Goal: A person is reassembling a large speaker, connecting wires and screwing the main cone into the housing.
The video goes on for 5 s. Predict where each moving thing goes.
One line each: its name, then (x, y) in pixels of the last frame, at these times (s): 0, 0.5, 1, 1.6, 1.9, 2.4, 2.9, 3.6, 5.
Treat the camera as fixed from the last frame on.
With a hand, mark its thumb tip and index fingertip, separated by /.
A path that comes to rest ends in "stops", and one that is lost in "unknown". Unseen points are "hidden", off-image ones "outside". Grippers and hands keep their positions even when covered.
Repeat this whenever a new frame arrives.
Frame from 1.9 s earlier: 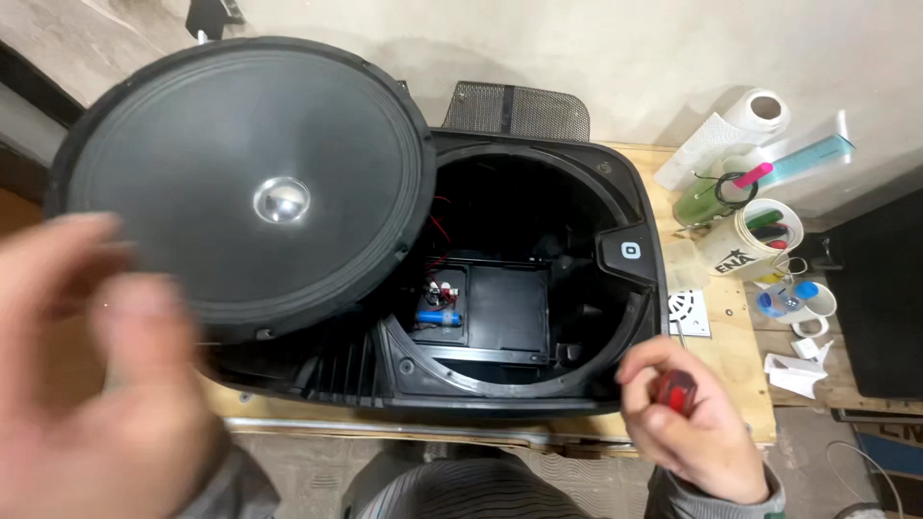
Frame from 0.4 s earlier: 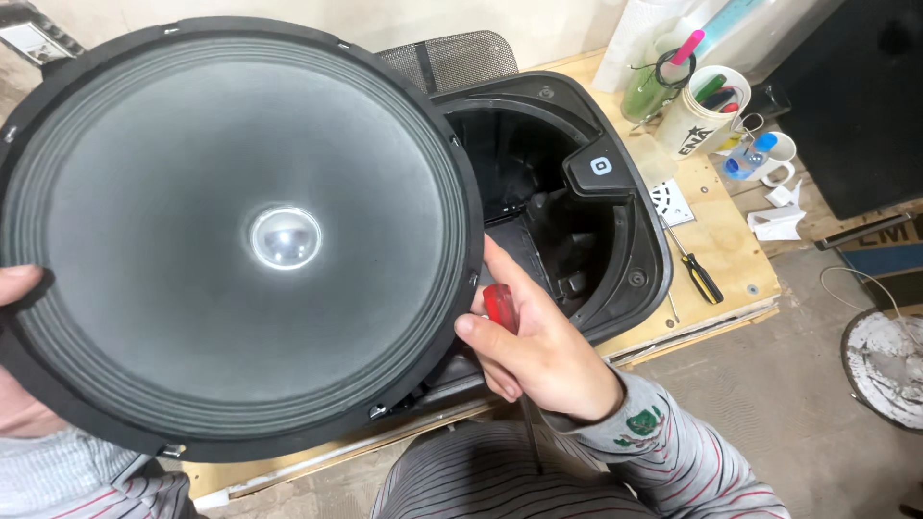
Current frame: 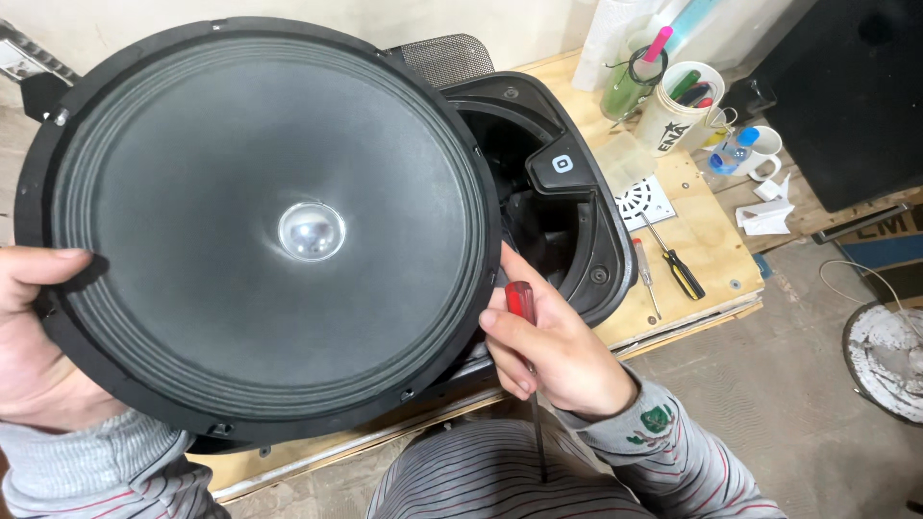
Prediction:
large black speaker cone: (267, 229) (306, 206) (351, 213) (385, 229) (394, 232) (404, 232) (422, 234) (433, 229) (445, 233)
long red-handled screwdriver: (524, 320) (590, 382) (646, 392) (618, 423) (601, 425) (556, 445) (534, 416) (496, 364) (498, 382)
left hand: (77, 257)/(129, 204) (129, 261)/(103, 161) (209, 256)/(181, 161) (264, 269)/(238, 198) (272, 272)/(256, 193) (292, 274)/(275, 198) (307, 271)/(294, 196) (327, 244)/(288, 205) (387, 265)/(350, 222)
right hand: (487, 316)/(489, 233) (551, 390)/(524, 287) (593, 404)/(547, 332) (565, 452)/(515, 399) (549, 442)/(507, 397) (517, 468)/(511, 430) (493, 425)/(497, 394) (461, 359)/(466, 315) (466, 361)/(480, 334)

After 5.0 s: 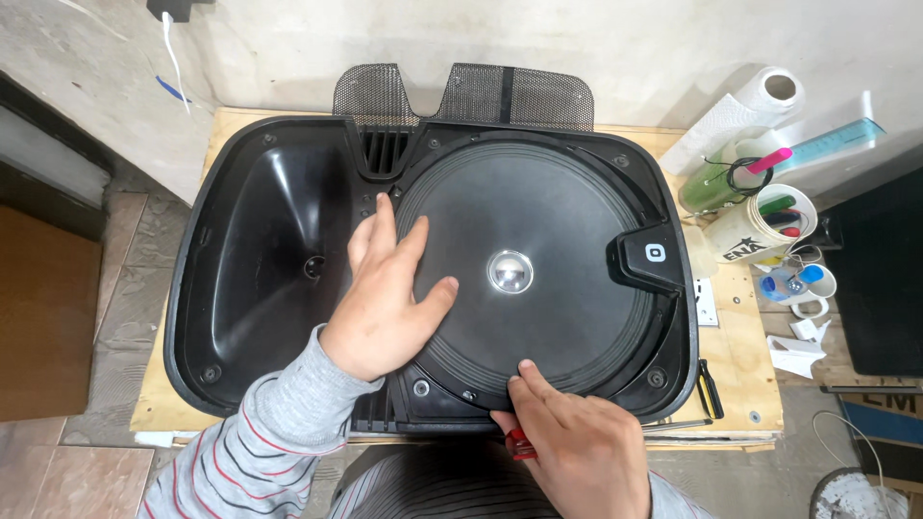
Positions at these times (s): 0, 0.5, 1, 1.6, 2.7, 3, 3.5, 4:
large black speaker cone: (512, 270) (515, 271) (517, 274) (522, 273) stops
long red-handled screwdriver: (522, 445) (524, 437) (537, 440) (556, 453) (572, 476) (551, 489) (551, 479) (566, 475)
left hand: (450, 284)/(425, 225) (456, 287)/(438, 239) (243, 289)/(297, 228) (480, 462)/(473, 403) (486, 425)/(501, 411) (491, 431)/(498, 420) (487, 427)/(501, 412) (491, 423)/(488, 390)
right hand: (496, 410)/(518, 387) (504, 398)/(520, 382) (517, 403)/(524, 393) (521, 457)/(524, 385) (544, 455)/(545, 384) (528, 477)/(521, 394) (532, 447)/(534, 388) (541, 439)/(542, 389)

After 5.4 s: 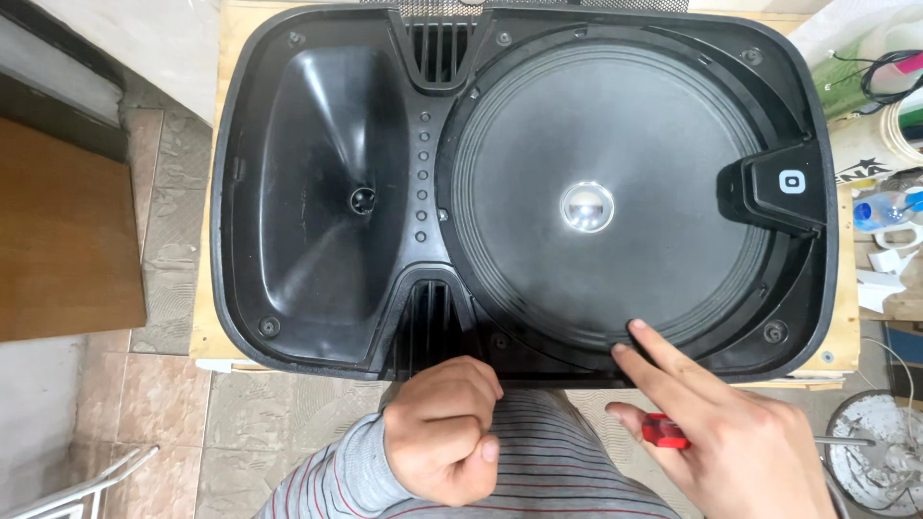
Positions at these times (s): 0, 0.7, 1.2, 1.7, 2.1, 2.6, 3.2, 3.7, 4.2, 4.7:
long red-handled screwdriver: (666, 431) (629, 445) (592, 442) (568, 432) (621, 437) (627, 433) (667, 432) (610, 430) hidden hidden
left hand: (493, 442)/(457, 448) (508, 444)/(467, 454) (507, 447)/(473, 453) (508, 450)/(473, 456) (505, 446)/(469, 454) (500, 445)/(468, 449) (545, 431)/(486, 442) (547, 359)/(524, 319) (544, 343)/(520, 318) (524, 310)/(521, 326)
right hand: (620, 409)/(620, 350) (585, 436)/(594, 351) (553, 438)/(568, 346) (528, 431)/(547, 336) (570, 440)/(568, 353) (583, 438)/(580, 355) (616, 422)/(613, 353) (571, 409)/(572, 352) (639, 374)/(575, 373) (604, 366)/(553, 367)

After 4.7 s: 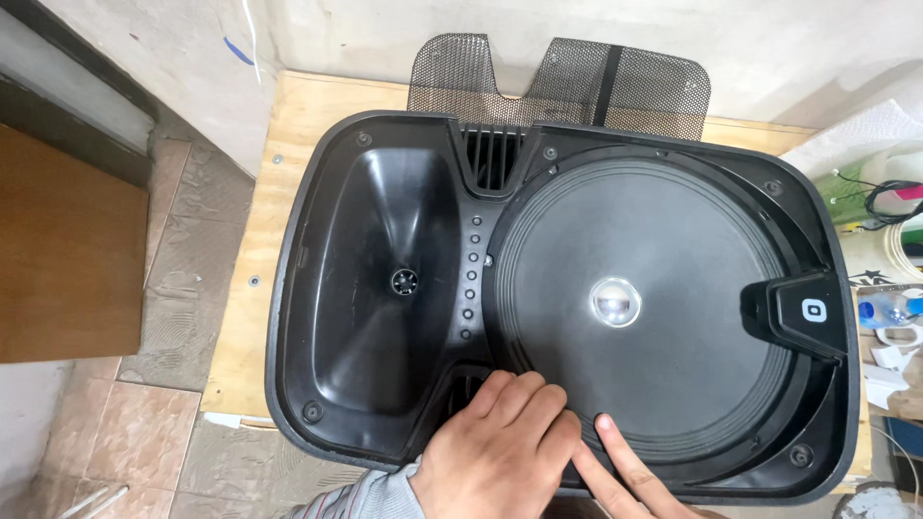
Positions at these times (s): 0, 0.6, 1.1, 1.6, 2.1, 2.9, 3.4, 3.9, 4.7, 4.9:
long red-handled screwdriver: hidden hidden hidden outside outside outside outside outside (700, 506) outside
left hand: (564, 414)/(559, 429) (548, 415)/(561, 409) (567, 412)/(562, 424) (530, 517)/(475, 518) outside (480, 448)/(524, 409) (479, 456)/(513, 474) (569, 486)/(565, 456) (565, 474)/(562, 467) (564, 472)/(562, 466)
right hand: (635, 470)/(579, 462) (595, 476)/(566, 428) unknown

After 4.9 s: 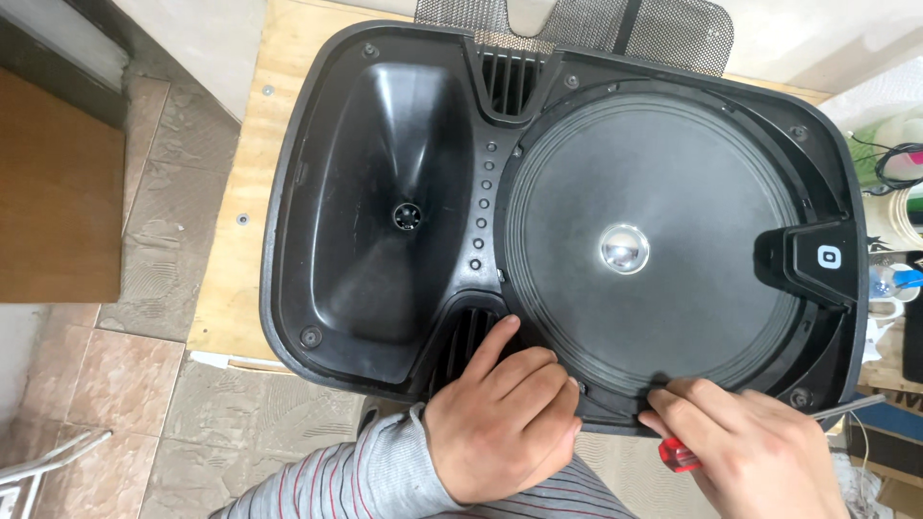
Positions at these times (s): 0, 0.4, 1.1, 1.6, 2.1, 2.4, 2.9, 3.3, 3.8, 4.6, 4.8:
long red-handled screwdriver: (682, 454) (666, 453) (694, 458) (674, 457) (653, 450) (663, 447) (666, 451) (672, 464) stops
left hand: (570, 403)/(569, 395) (575, 407)/(571, 395) (557, 389)/(564, 391) (563, 388)/(567, 390) (569, 392)/(565, 392) (572, 402)/(572, 391) (584, 413)/(583, 382) (572, 377)/(570, 400) (578, 389)/(579, 394) (577, 397)/(579, 392) (573, 399)/(577, 392)
right hand: (652, 410)/(659, 402) (642, 408)/(655, 409) (675, 422)/(692, 425) (656, 417)/(663, 411) (641, 410)/(652, 405) (652, 403)/(661, 408) (659, 404)/(664, 402) (630, 486)/(656, 392) (685, 421)/(669, 394) (675, 438)/(664, 395) (665, 446)/(661, 395)

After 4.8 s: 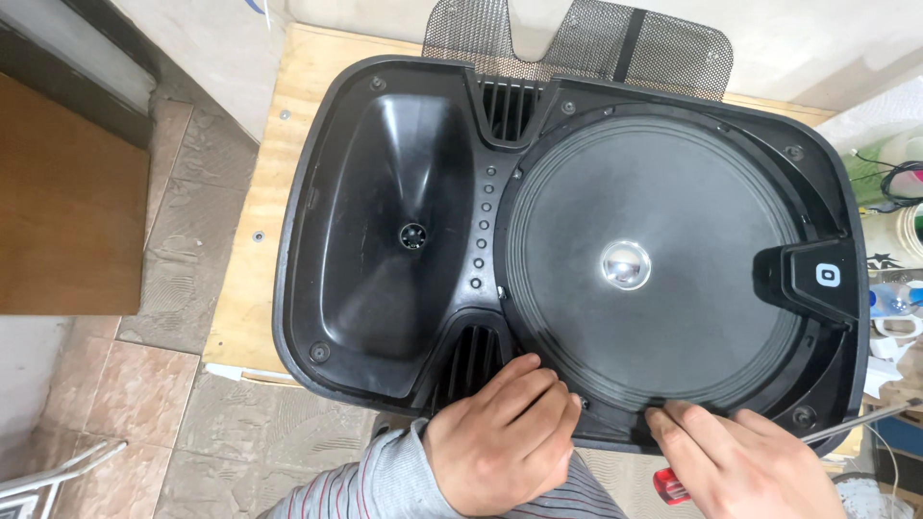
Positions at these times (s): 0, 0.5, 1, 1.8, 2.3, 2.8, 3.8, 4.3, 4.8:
long red-handled screwdriver: (672, 484) (674, 483) (681, 488) outside outside outside outside outside hidden
left hand: (569, 413)/(574, 406) (575, 424)/(580, 402) (578, 412)/(579, 407) (571, 427)/(578, 413) outside (492, 474)/(494, 482) (221, 327)/(230, 323) (500, 289)/(517, 288) (499, 273)/(498, 288)
right hand: (666, 462)/(662, 411) (687, 446)/(669, 413) (684, 466)/(671, 411) outside outside outside outside outside unknown

